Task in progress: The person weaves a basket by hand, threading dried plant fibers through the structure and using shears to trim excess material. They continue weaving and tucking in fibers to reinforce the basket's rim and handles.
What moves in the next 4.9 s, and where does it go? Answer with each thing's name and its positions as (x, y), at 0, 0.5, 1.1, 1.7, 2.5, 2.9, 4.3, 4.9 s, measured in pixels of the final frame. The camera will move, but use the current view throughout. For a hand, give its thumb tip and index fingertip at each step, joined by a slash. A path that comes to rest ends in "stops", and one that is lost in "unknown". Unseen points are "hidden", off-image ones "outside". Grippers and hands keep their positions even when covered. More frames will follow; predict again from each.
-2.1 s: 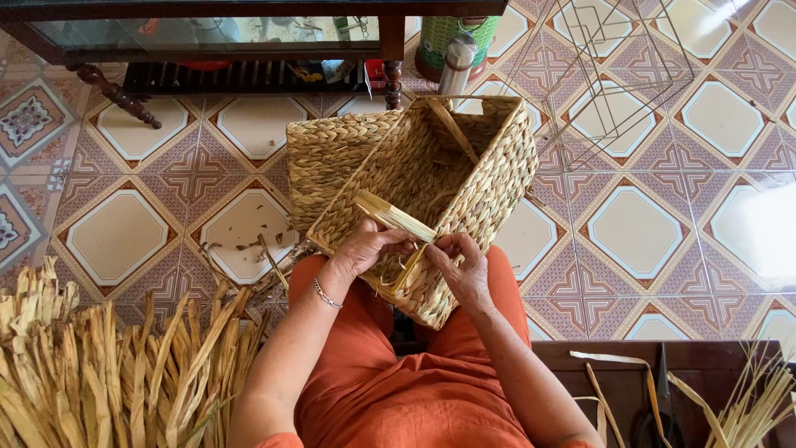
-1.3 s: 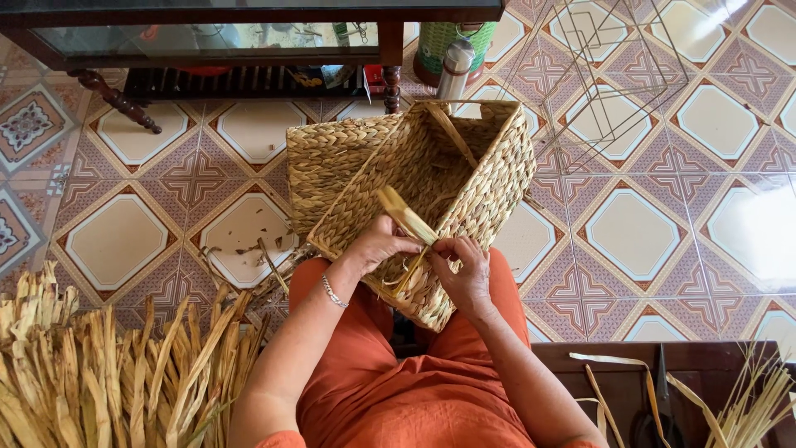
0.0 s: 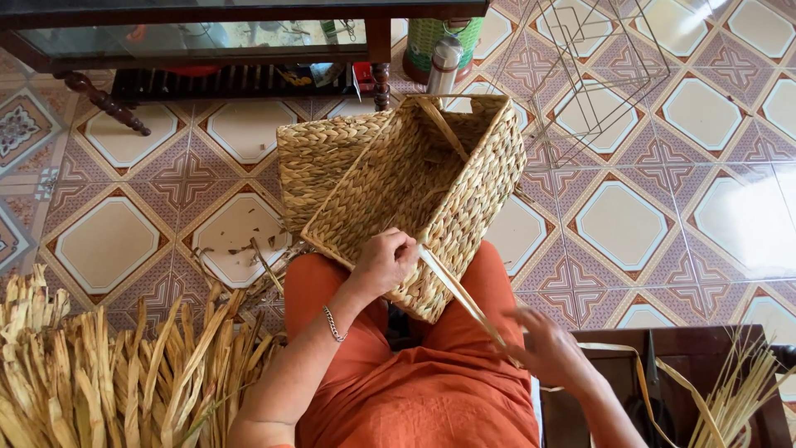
flat dried fiber strip: (463, 299) (452, 320) (464, 333) (436, 301) (377, 215) (361, 205) (390, 219) (447, 301)
left hand: (419, 248)/(415, 248) (413, 249)/(405, 255) (418, 261)/(428, 241) (420, 252)/(418, 256) (372, 209)/(367, 209) (355, 221)/(355, 194) (403, 252)/(406, 236) (408, 252)/(410, 237)
right hand: (499, 346)/(503, 313) (435, 297)/(452, 312) (447, 302)/(455, 321) (452, 252)/(438, 274) (412, 244)/(410, 234) (424, 267)/(409, 252) (411, 264)/(416, 258) (499, 347)/(506, 350)

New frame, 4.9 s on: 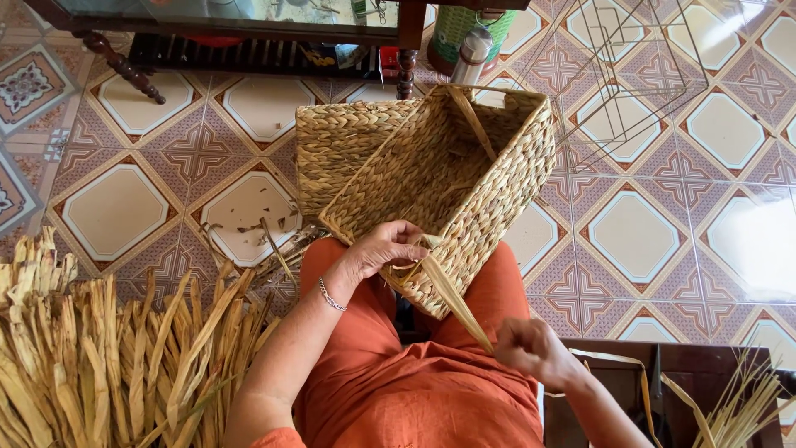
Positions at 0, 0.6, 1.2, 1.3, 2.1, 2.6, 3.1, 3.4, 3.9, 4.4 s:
flat dried fiber strip: (458, 302) (459, 305) (448, 330) (448, 329) (351, 212) (370, 215) (372, 218) (391, 219) (398, 223) (400, 224)
left hand: (421, 250)/(423, 235) (426, 255)/(420, 247) (426, 258)/(421, 259) (426, 256)/(423, 258) (402, 235)/(402, 227) (365, 203)/(320, 181) (339, 204)/(341, 196) (368, 208)/(383, 211) (400, 240)/(401, 223) (407, 252)/(410, 235)
right hand: (508, 353)/(515, 357) (463, 284)/(455, 286) (437, 308)/(447, 326) (437, 311)/(447, 329) (424, 247)/(422, 234) (428, 265)/(422, 259) (436, 275)/(414, 260) (434, 276)/(418, 260) (435, 278)/(418, 260) (421, 276)/(416, 260)

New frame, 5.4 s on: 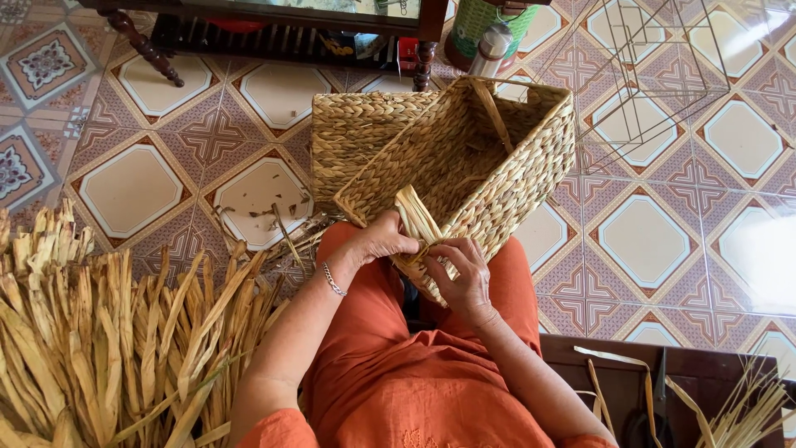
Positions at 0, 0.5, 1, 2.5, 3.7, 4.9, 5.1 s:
open rectangular woven basket: (460, 179) (461, 179) (459, 180) (462, 179) (477, 174) stops
flat dried fiber strip: (417, 214) (420, 215) (422, 233) (443, 330) (409, 208) (421, 225) (435, 225)
left hand: (418, 247)/(426, 231) (422, 249)/(431, 232) (418, 233)/(418, 220) (424, 260)/(420, 262) (450, 225)/(453, 226) (393, 221)/(394, 205) (418, 220)/(425, 222)
right hand: (428, 261)/(432, 251) (427, 261)/(434, 251) (443, 292)/(449, 293) (430, 313)/(439, 329) (476, 244)/(491, 211) (467, 254)/(475, 248) (468, 256)/(474, 251)

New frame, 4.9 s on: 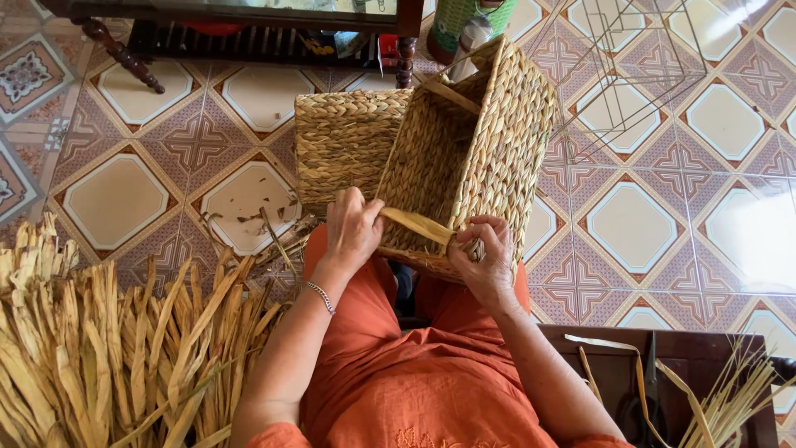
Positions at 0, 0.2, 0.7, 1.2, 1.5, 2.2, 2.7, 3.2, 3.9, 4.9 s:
open rectangular woven basket: (463, 162) (465, 162) (465, 161) (465, 161) (466, 162) (466, 162) (466, 163) (466, 168) (464, 163) (426, 192)
flat dried fiber strip: (409, 221) (423, 220) (425, 224) (430, 227) (429, 231) (474, 297) (463, 296) (461, 312) (399, 252) (532, 263)
left hand: (382, 218)/(382, 203) (406, 217)/(413, 218) (422, 233)/(423, 214) (437, 248)/(442, 230) (438, 245)/(439, 231) (429, 250)/(439, 248) (448, 254)/(441, 248) (442, 250)/(434, 252) (417, 244)/(420, 236) (560, 258)/(560, 243)
right hand: (456, 248)/(464, 241) (457, 250)/(463, 245) (457, 250)/(460, 244) (455, 257)/(457, 244) (451, 257)/(458, 252) (523, 336)/(516, 350) (470, 271)/(464, 300) (457, 303)/(469, 317) (461, 286)/(486, 255) (527, 269)/(539, 242)

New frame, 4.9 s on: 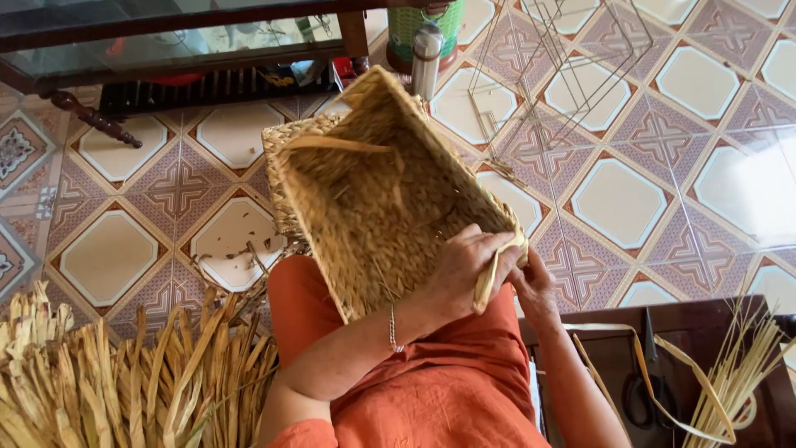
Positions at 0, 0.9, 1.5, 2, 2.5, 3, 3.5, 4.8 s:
open rectangular woven basket: (392, 205) (385, 245) (384, 244) stops
flat dried fiber strip: (493, 266) (439, 208) (454, 221) (466, 215) (463, 214) (463, 215) (480, 227) (486, 262)
left hand: (518, 258)/(518, 242) (439, 204)/(405, 166) (432, 223)/(434, 217) (468, 242)/(472, 216) (468, 234)/(466, 211) (471, 234)/(472, 210) (473, 240)/(470, 213) (481, 243)/(472, 243)
right hand: (507, 265)/(517, 236) (490, 238)/(488, 219) (484, 235)/(485, 227) (486, 236)/(485, 224) (485, 239)/(497, 230) (487, 245)/(495, 234) (506, 259)/(508, 261) (483, 283)/(489, 299)

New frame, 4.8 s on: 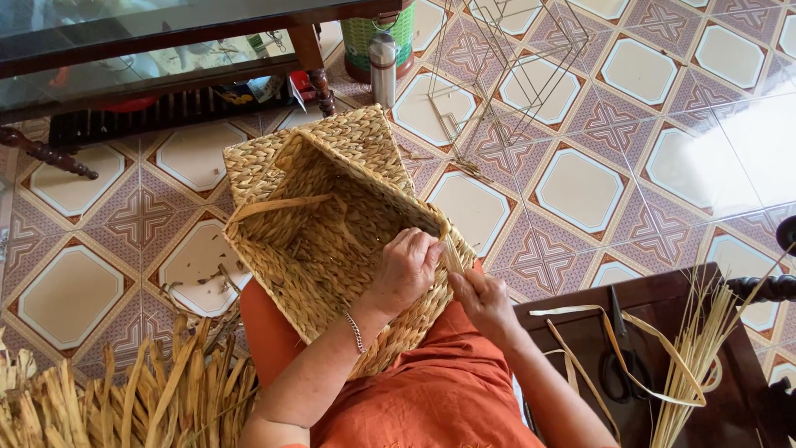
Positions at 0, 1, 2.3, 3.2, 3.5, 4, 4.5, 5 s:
flat dried fiber strip: (453, 260) (400, 224) (426, 230) (457, 265) (452, 270) (452, 268) (444, 265) (406, 233)
left hand: (443, 243)/(434, 245) (409, 223)/(401, 203) (427, 242)/(425, 227) (428, 245)/(427, 229) (440, 255)/(438, 230) (433, 254)/(429, 254) (439, 264)/(441, 235) (417, 235)/(416, 224)
right hand: (453, 281)/(461, 295) (445, 244)/(454, 217) (438, 252)/(460, 232) (475, 284)/(484, 280) (484, 279)/(474, 277) (460, 284)/(470, 298) (451, 276)/(452, 290) (434, 254)/(446, 219)

